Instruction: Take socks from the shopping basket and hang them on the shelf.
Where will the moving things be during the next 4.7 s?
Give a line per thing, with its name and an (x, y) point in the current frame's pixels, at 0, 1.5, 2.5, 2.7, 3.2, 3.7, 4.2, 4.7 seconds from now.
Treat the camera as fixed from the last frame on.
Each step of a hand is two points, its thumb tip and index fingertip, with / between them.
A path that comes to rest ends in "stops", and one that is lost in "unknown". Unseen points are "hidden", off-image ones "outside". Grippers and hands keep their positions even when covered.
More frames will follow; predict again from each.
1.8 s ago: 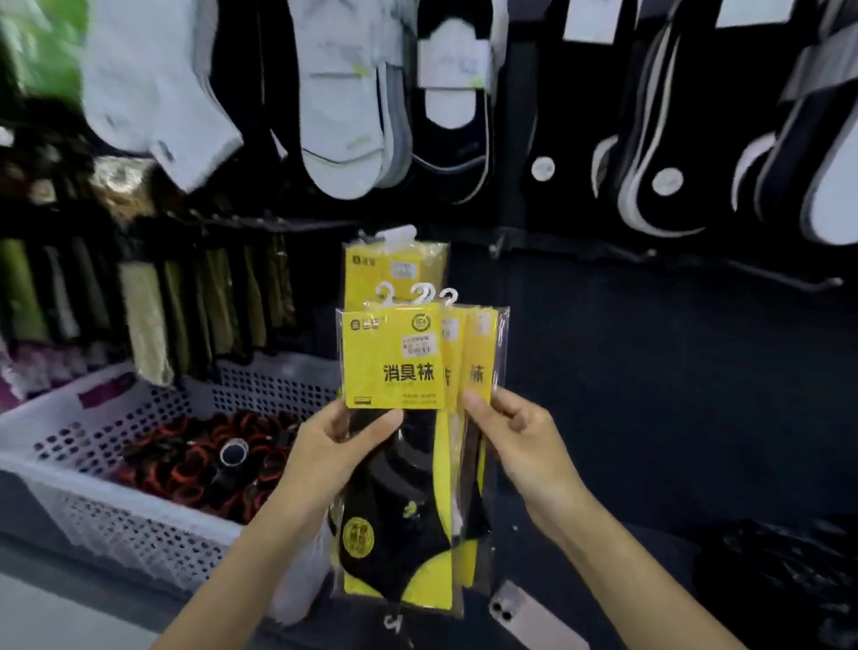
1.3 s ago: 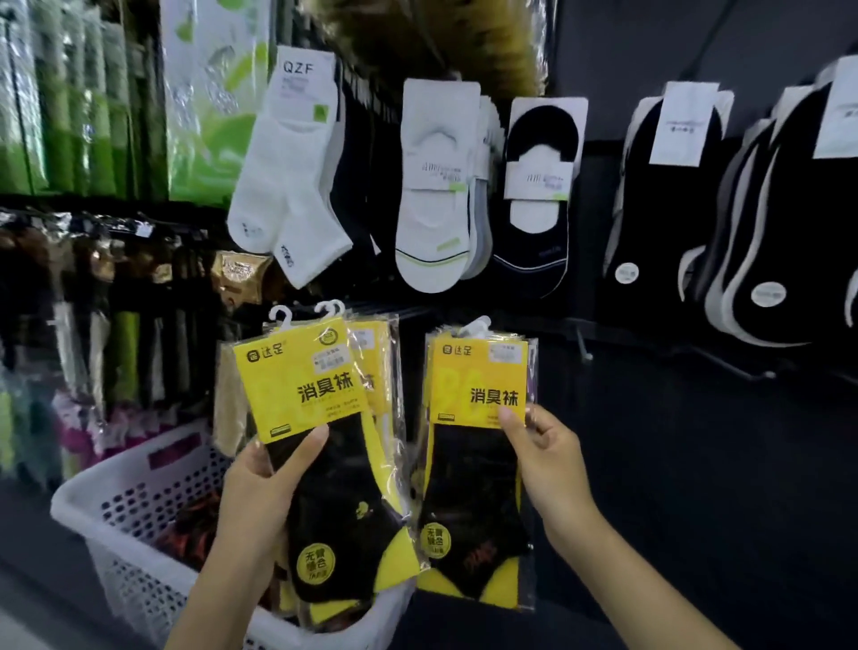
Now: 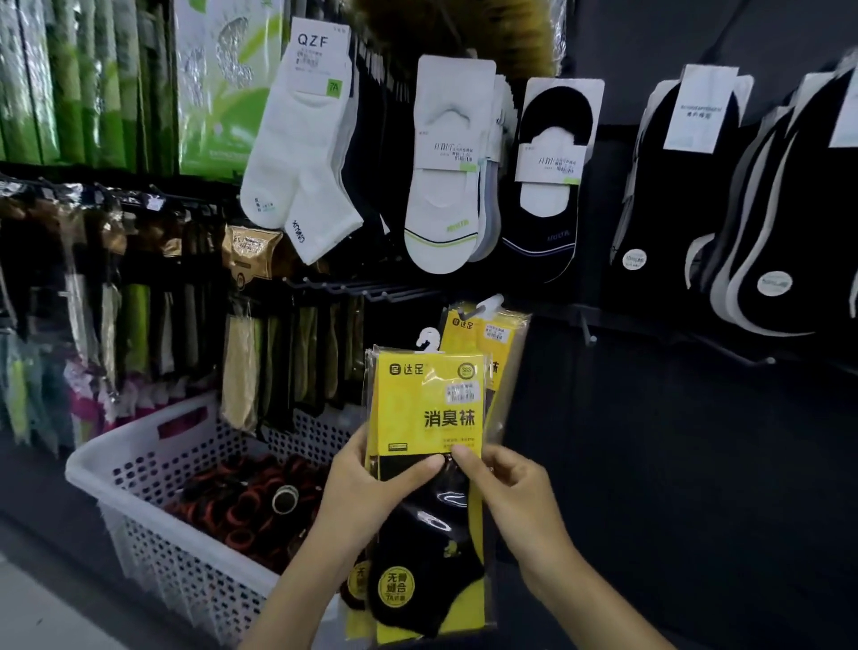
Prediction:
black sock pack with yellow emblem: (429, 489) (482, 388) hidden hidden hidden hidden hidden hidden
black sock pack with red logo: hidden (415, 507) (469, 438) (471, 411) (471, 400) hidden hidden hidden
white sock pack with green logo: hidden hidden (343, 455) (347, 458) (393, 476) (478, 453) (467, 427) (459, 413)
left hand: (435, 459)/(412, 423) (386, 426)/(405, 457) (311, 395)/(318, 427) (316, 397)/(339, 414) (372, 417)/(390, 416) (426, 434)/(437, 412) (430, 440)/(429, 415) (465, 497)/(448, 457)
right hand: (455, 450)/(444, 452) (470, 443)/(463, 444) (487, 365)/(491, 357) (491, 366)/(497, 373) (492, 419)/(481, 421) (510, 400)/(502, 399) (489, 381)/(487, 396) (554, 512)/(549, 506)

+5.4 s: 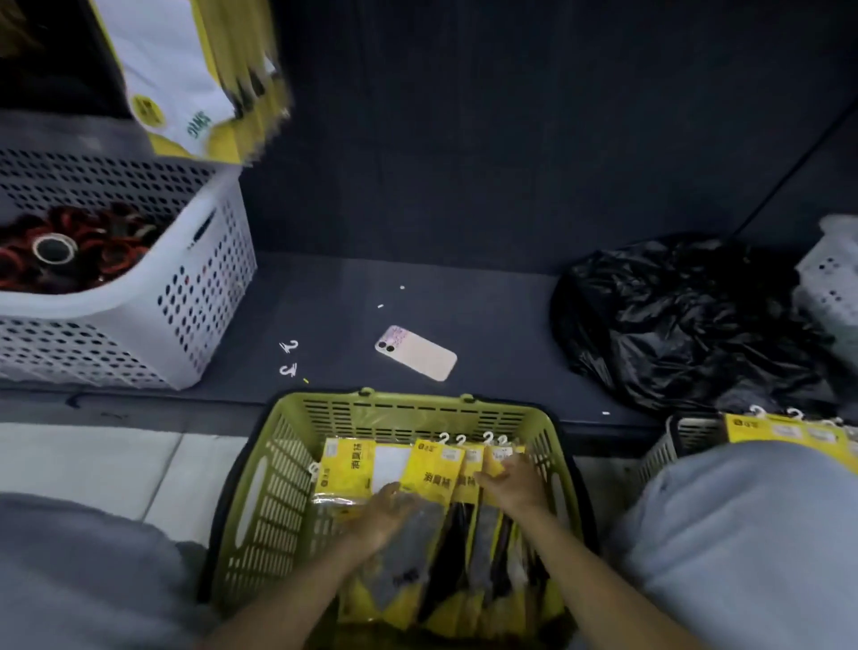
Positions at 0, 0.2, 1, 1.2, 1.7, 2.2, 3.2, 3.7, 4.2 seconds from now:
grey sock pack: hidden hidden (458, 411) (435, 252) (186, 81) (117, 31) outside hidden hidden
plain black sock pack: (452, 543) (452, 543) (442, 419) (411, 254) outside outside (93, 25) (124, 25) outside
grey sock pack: (406, 536) (409, 535) (395, 453) (352, 312) (31, 101) outside (12, 114) outside (78, 108)
left hand: (414, 494)/(403, 482) (409, 501)/(406, 493) (403, 422)/(391, 423) (353, 275)/(348, 273) outside outside outside outside outside
right hand: (469, 469)/(497, 464) (465, 471)/(513, 452) (425, 424)/(425, 420) (388, 277)/(384, 279) outside/(185, 13) outside outside outside outside

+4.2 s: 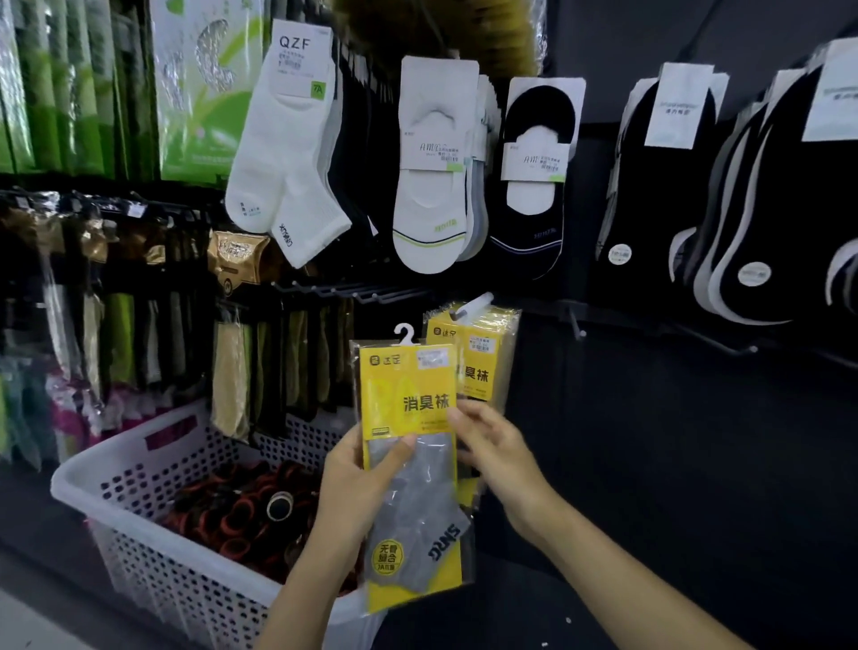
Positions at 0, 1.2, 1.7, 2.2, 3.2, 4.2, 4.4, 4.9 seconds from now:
grey sock pack: (413, 472) (454, 423) (454, 423) (454, 423) (454, 423) hidden hidden hidden
black sock pack with red logo: hidden hidden outside outside outside (453, 449) (453, 418) (466, 414)
white sock pack with red logo: hidden hidden hidden hidden (646, 596) (310, 431) (317, 434) (371, 452)
black sock pack with blue logo: hidden hidden hidden hidden hidden (238, 340) (247, 345) (311, 361)
left hand: (414, 437)/(408, 421) (461, 494)/(426, 446) outside outside outside (266, 374)/(275, 403) (271, 375)/(277, 411) (335, 386)/(338, 430)
right hand: (446, 413)/(439, 409) (532, 523)/(540, 495) outside outside outside/(740, 638) (471, 364)/(470, 352) (471, 361)/(472, 352) (510, 381)/(519, 379)

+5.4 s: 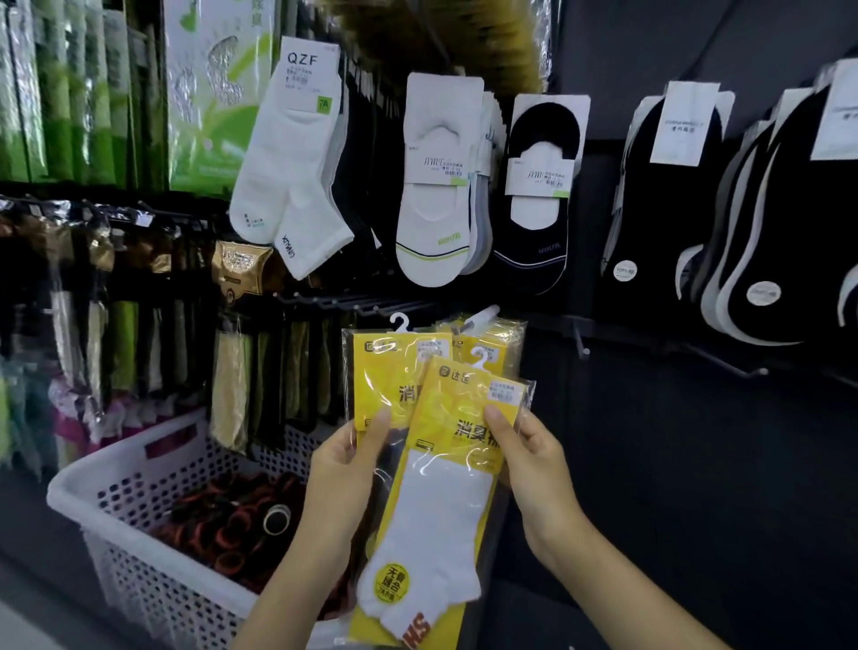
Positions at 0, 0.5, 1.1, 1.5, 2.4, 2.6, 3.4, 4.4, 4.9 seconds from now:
white sock pack with red logo: (436, 507) (452, 458) (462, 428) hidden hidden hidden hidden hidden hidden
black sock pack with blue logo: (382, 415) (317, 443) (366, 457) (454, 475) (458, 432) stops
plain black sock pack: hidden hidden hidden hidden hidden hidden hidden outside (547, 523)
black sock pack with red logo: hidden hidden hidden hidden hidden hidden outside outside (423, 497)
left hand: (391, 414)/(406, 421) (277, 384)/(306, 410) (337, 400)/(363, 426) (426, 426)/(444, 416) (430, 479)/(410, 450) (486, 601)/(478, 571) outside outside/(617, 638) (414, 436)/(417, 413)
right hand: (489, 407)/(476, 396) (476, 367)/(468, 366) (512, 417)/(515, 421) (488, 406)/(481, 397) (507, 476)/(507, 483) outside outside outside (562, 466)/(556, 461)

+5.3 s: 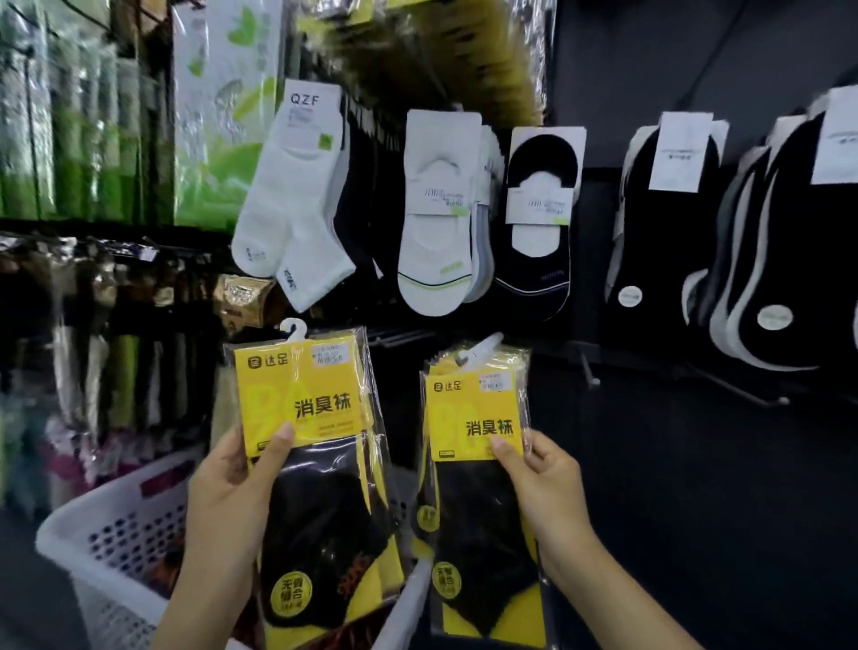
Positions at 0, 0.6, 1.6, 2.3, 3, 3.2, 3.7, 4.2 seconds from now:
plain black sock pack: (483, 507) (488, 467) hidden hidden hidden hidden hidden hidden
plain black sock pack: (381, 462) (455, 481) (467, 479) hidden hidden hidden hidden hidden
black sock pack with red logo: (319, 489) (396, 521) (373, 514) (464, 504) (500, 499) stops
left hand: (288, 428)/(294, 403) (376, 456)/(383, 425) (356, 445)/(364, 419) (437, 470)/(424, 422) (537, 622)/(485, 529) outside outside outside
right hand: (492, 436)/(487, 428) (507, 437)/(506, 438) (497, 443)/(508, 444) (497, 419)/(493, 412) outside outside outside outside

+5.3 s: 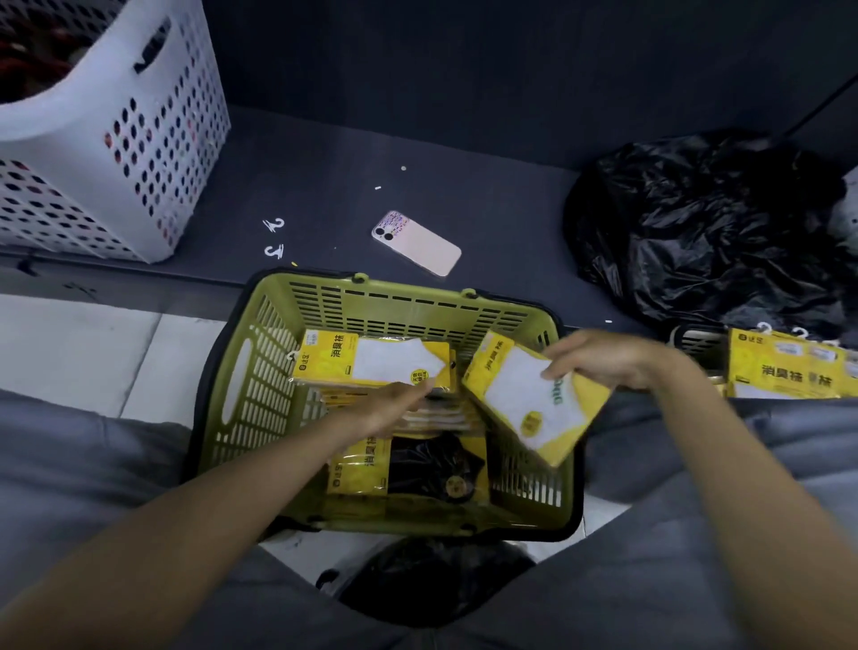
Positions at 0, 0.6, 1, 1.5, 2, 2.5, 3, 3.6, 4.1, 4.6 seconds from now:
white sock pack with green logo: (534, 398) (378, 360) (375, 356) (382, 370) (410, 354) (415, 50) outside outside outside outside
plain white sock pack: (375, 362) hidden hidden hidden hidden (314, 98) outside outside outside outside
left hand: (434, 374)/(428, 390) (333, 366)/(332, 375) (322, 364)/(326, 383) (358, 353)/(355, 366) (401, 332)/(392, 324) outside unknown
right hand: (542, 378)/(531, 378) (450, 364)/(458, 358) (429, 359)/(441, 361) (442, 407)/(430, 388) (449, 325)/(452, 307) outside/(461, 1) outside outside outside outside

